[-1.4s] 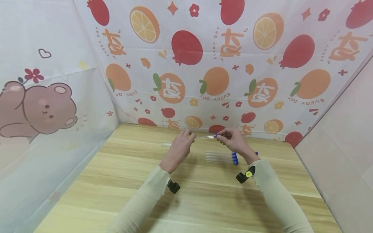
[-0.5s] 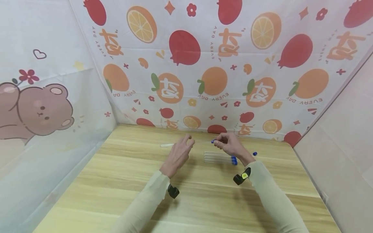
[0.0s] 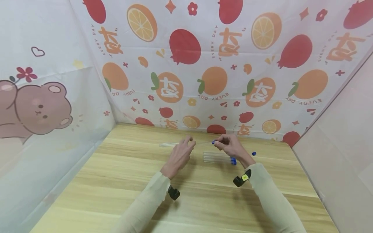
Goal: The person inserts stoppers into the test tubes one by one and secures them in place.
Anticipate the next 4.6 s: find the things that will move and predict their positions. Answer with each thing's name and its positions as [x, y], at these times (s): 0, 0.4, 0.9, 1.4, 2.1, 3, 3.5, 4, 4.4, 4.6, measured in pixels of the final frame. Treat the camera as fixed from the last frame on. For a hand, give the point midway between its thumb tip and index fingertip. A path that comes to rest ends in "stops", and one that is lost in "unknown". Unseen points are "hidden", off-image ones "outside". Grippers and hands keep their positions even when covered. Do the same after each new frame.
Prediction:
clear glass test tube: [200, 144] [202, 145] [207, 141] [210, 140] [214, 141] [217, 147] [217, 150] stops
blue stopper: [213, 142] [214, 143] [219, 138] [225, 138] [229, 139] [231, 146] [232, 149] stops
left hand: [183, 147] [184, 149] [187, 144] [187, 144] [190, 143] [193, 152] stops
right hand: [206, 144] [206, 145] [211, 138] [217, 138] [221, 139] [225, 149] [225, 152] [226, 153] [226, 152] [228, 148]

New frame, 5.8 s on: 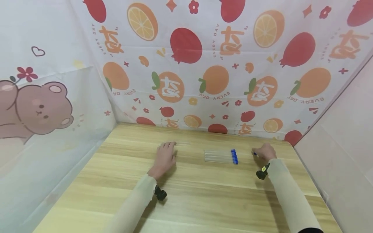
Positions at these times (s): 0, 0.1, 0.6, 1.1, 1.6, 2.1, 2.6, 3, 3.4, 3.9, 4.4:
blue stopper: [255, 153] [255, 153] [255, 153] [255, 152] [254, 152] [252, 152] [251, 151] [251, 151] [251, 147] [248, 141] [244, 137]
left hand: [164, 150] [161, 150] [154, 150] [154, 149] [154, 149] [155, 148] [156, 147] [157, 146] [159, 144] stops
right hand: [248, 153] [247, 154] [248, 156] [247, 158] [245, 154] [245, 156] [243, 156] [246, 155] [244, 153] [241, 145] [235, 141]

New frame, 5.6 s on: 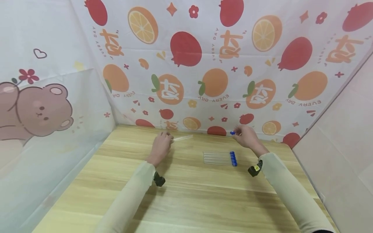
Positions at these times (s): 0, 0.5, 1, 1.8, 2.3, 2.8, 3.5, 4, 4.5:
clear glass test tube: [179, 138] [185, 137] [190, 136] [196, 137] [199, 136] [200, 138] [200, 138] [200, 137] [199, 140]
blue stopper: [233, 133] [228, 133] [224, 132] [218, 135] [215, 136] [215, 137] [213, 136] [214, 134] [213, 137]
left hand: [162, 141] [167, 140] [171, 137] [177, 139] [179, 137] [179, 139] stops
right hand: [224, 135] [219, 136] [214, 134] [208, 138] [205, 138] [204, 140] [204, 137] [206, 137] [205, 140]

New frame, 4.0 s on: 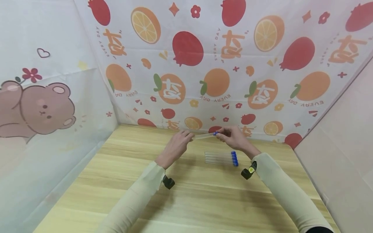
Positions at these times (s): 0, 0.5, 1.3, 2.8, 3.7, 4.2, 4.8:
clear glass test tube: [202, 136] [201, 139] [205, 136] [219, 140] [220, 147] stops
blue stopper: [216, 133] [214, 136] [218, 132] [233, 138] [233, 148] stops
left hand: [183, 139] [182, 140] [187, 141] [199, 140] [202, 149] [200, 151] [198, 151]
right hand: [207, 137] [207, 140] [210, 133] [225, 138] [227, 149] stops

